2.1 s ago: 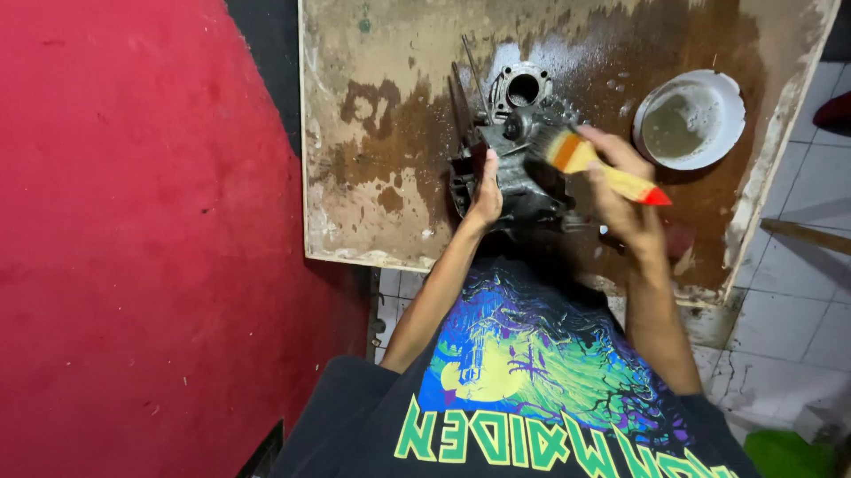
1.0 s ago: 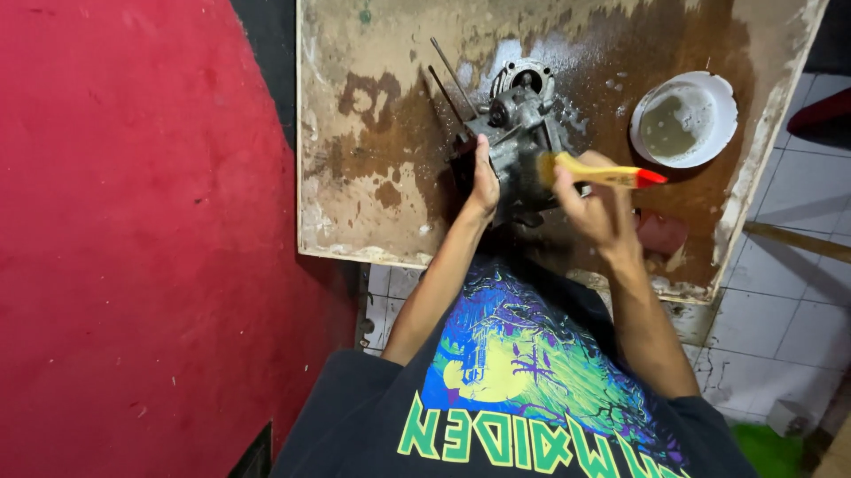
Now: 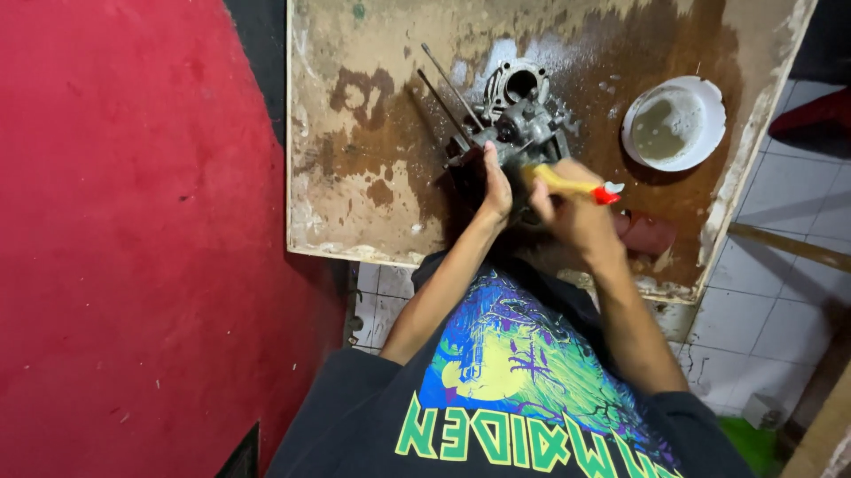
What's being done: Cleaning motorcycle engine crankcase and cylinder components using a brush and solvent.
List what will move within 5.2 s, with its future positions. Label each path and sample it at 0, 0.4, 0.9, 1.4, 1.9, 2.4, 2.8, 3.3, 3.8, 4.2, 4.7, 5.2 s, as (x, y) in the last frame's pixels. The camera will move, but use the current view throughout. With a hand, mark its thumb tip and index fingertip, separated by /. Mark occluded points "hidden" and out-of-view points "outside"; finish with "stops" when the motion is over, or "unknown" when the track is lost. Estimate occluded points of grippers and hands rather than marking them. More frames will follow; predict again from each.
yellow paintbrush with red tip: (565, 185) (536, 201) (546, 202) (552, 196) (586, 168) (539, 61) (506, 63) (467, 23) outside outside outside (644, 156)
metal crankcase half with long studs: (512, 159) (517, 163) (518, 157) (512, 157) (505, 166) (488, 176) (494, 176) (487, 179) (484, 175) (494, 178) (488, 174) (499, 139)
metal engine cylinder block: (517, 86) (517, 86) (517, 86) (517, 86) (517, 86) (518, 82) (506, 81) (474, 56) (442, 14) outside outside outside
left hand: (485, 144)/(532, 143) (507, 163)/(514, 151) (488, 138)/(523, 139) (479, 142)/(514, 141) (469, 145)/(510, 147) (458, 158)/(486, 153) (468, 162)/(494, 158) (470, 165)/(495, 166) (461, 164)/(482, 160) (465, 167)/(475, 166) (460, 156)/(466, 150) (484, 119)/(493, 121)
right hand: (539, 180)/(540, 177) (527, 191)/(526, 180) (527, 197)/(526, 178) (533, 188)/(533, 175) (545, 155)/(541, 151) (529, 111)/(542, 36) (518, 124)/(508, 30) (472, 79)/(463, 18) (445, 50)/outside outside outside (609, 138)/(629, 113)

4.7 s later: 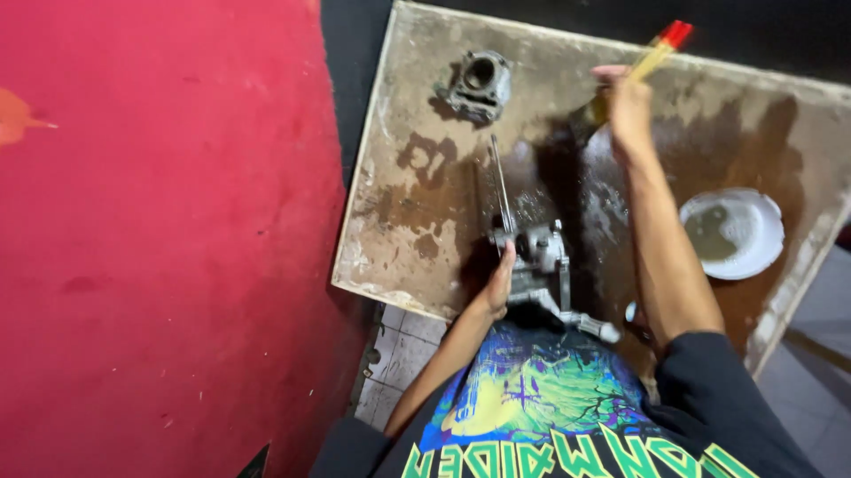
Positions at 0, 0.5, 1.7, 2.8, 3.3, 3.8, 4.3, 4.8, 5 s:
yellow paintbrush with red tip: (638, 72) (692, 299) (654, 234) (679, 220) (652, 224) (655, 209) (637, 207) (632, 198) (645, 184)
metal crankcase half with long studs: (532, 268) (549, 242) (557, 234) (559, 244) (555, 241) (550, 247) (550, 254) stops
left hand: (509, 249)/(513, 240) (539, 226)/(544, 223) (589, 206)/(564, 225) (593, 223)/(559, 236) (596, 233)/(563, 232) (600, 252)/(572, 244) (615, 262)/(581, 252) stops
right hand: (616, 72)/(596, 74) (660, 276)/(681, 257) (628, 232)/(629, 226) (652, 210)/(649, 213) (639, 210)/(632, 213) (641, 205)/(631, 211) (622, 202)/(625, 213) (622, 194)/(620, 204) (617, 197)/(625, 203)

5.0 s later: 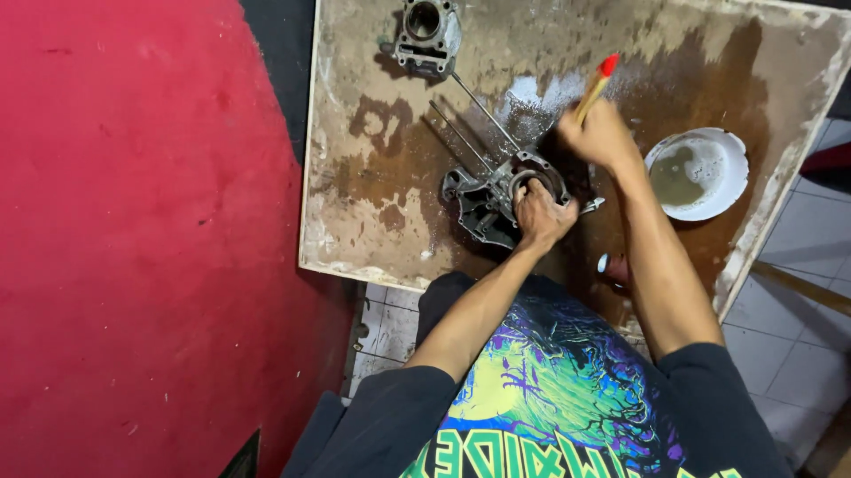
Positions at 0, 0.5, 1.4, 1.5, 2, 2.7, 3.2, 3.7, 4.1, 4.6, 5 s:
yellow paintbrush with red tip: (588, 101) (567, 88) (537, 107) (557, 96) (535, 102) (519, 115) (552, 103) (590, 74) (605, 128) (690, 188) (707, 172)
right hand: (560, 120)/(570, 126) (554, 123)/(564, 125) (532, 130)/(544, 132) (534, 105)/(542, 118) (533, 129)/(550, 132) (512, 131)/(517, 132) (541, 103)/(544, 114) (564, 93)/(579, 99) (587, 132)/(593, 138) (683, 180)/(682, 180) (689, 165)/(698, 160)

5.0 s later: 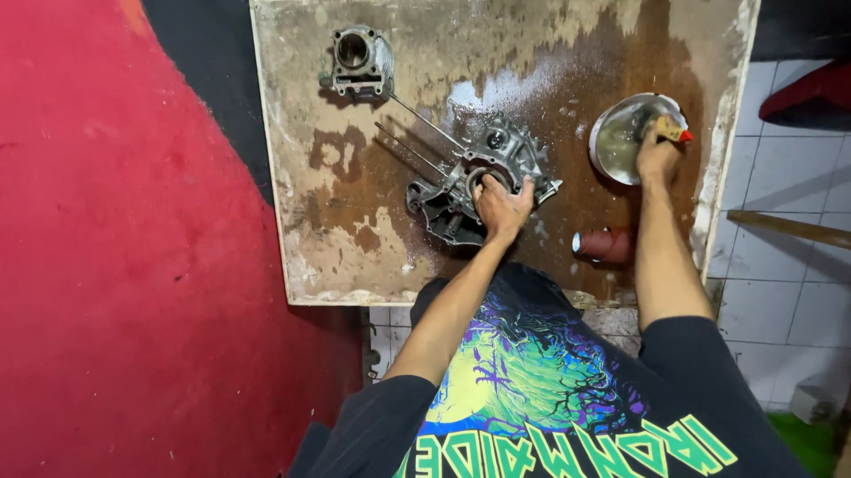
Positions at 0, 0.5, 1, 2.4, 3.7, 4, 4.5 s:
yellow paintbrush with red tip: (665, 130) (673, 154) (691, 168) (544, 220) (520, 120) (531, 94) (545, 99)
metal crankcase half with long studs: (479, 183) (479, 189) (478, 190) (468, 186) (459, 180) stops
left hand: (528, 179)/(486, 176) (530, 187)/(496, 187) (518, 214)/(488, 199) (503, 218)/(477, 196) stops
right hand: (645, 127)/(654, 120) (656, 149)/(660, 145) (682, 155)/(682, 150) (533, 209)/(532, 210) (510, 132)/(522, 144) (519, 102)/(516, 123) (531, 104)/(524, 119)

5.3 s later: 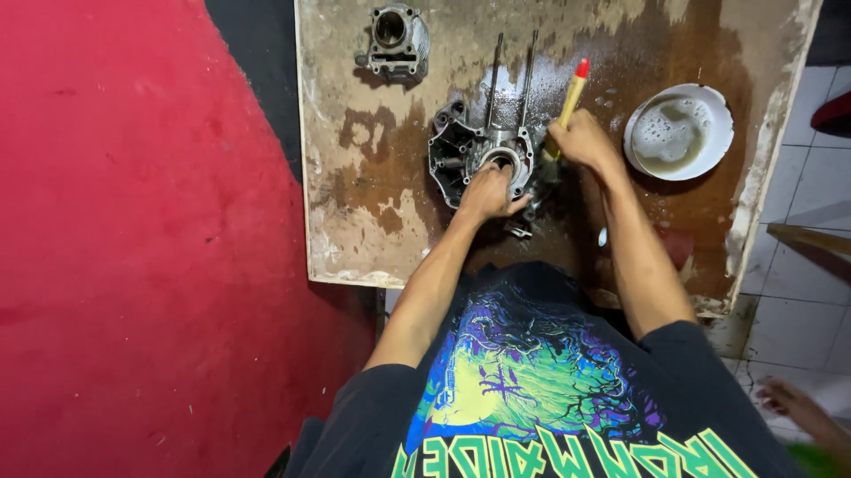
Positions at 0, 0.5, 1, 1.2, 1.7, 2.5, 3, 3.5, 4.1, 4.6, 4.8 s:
yellow paintbrush with red tip: (568, 109) (544, 115) (567, 107) (567, 118) (572, 99) (556, 123) (567, 93) (566, 119) (531, 116) (573, 176) (603, 146)
right hand: (555, 123)/(559, 135) (539, 123)/(547, 136) (556, 105)/(550, 131) (551, 122)/(555, 138) (560, 95)/(549, 121) (548, 120)/(544, 149) (549, 90)/(538, 115) (548, 129)/(552, 157) (515, 129)/(531, 150) (553, 173)/(550, 170) (588, 139)/(579, 139)

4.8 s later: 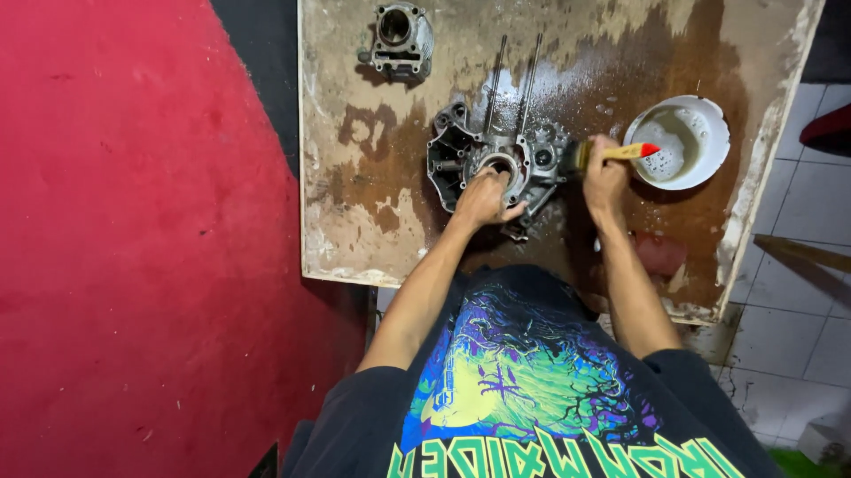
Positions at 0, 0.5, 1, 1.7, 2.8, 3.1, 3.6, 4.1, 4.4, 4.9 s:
yellow paintbrush with red tip: (605, 154) (625, 161) (626, 161) (604, 184) (723, 163) (733, 171) (720, 177) (517, 148) (513, 172) (517, 174)
metal crankcase half with long studs: (492, 165) (494, 166) (495, 168) (495, 167) (494, 166) (478, 171) (482, 174) (475, 180) stops
left hand: (524, 205)/(501, 186) (526, 204)/(503, 184) (527, 204)/(504, 186) (528, 204)/(506, 186) (531, 203)/(505, 194) (489, 231)/(477, 213) (479, 195)/(448, 172) (466, 181)/(426, 154) stops
right hand: (590, 147)/(581, 146) (609, 147)/(600, 147) (608, 149)/(596, 150) (598, 171)/(581, 175) (721, 146)/(723, 144) (729, 153)/(728, 151) (718, 159)/(712, 154) (503, 163)/(510, 171) (505, 162)/(508, 158) (505, 175)/(508, 167)

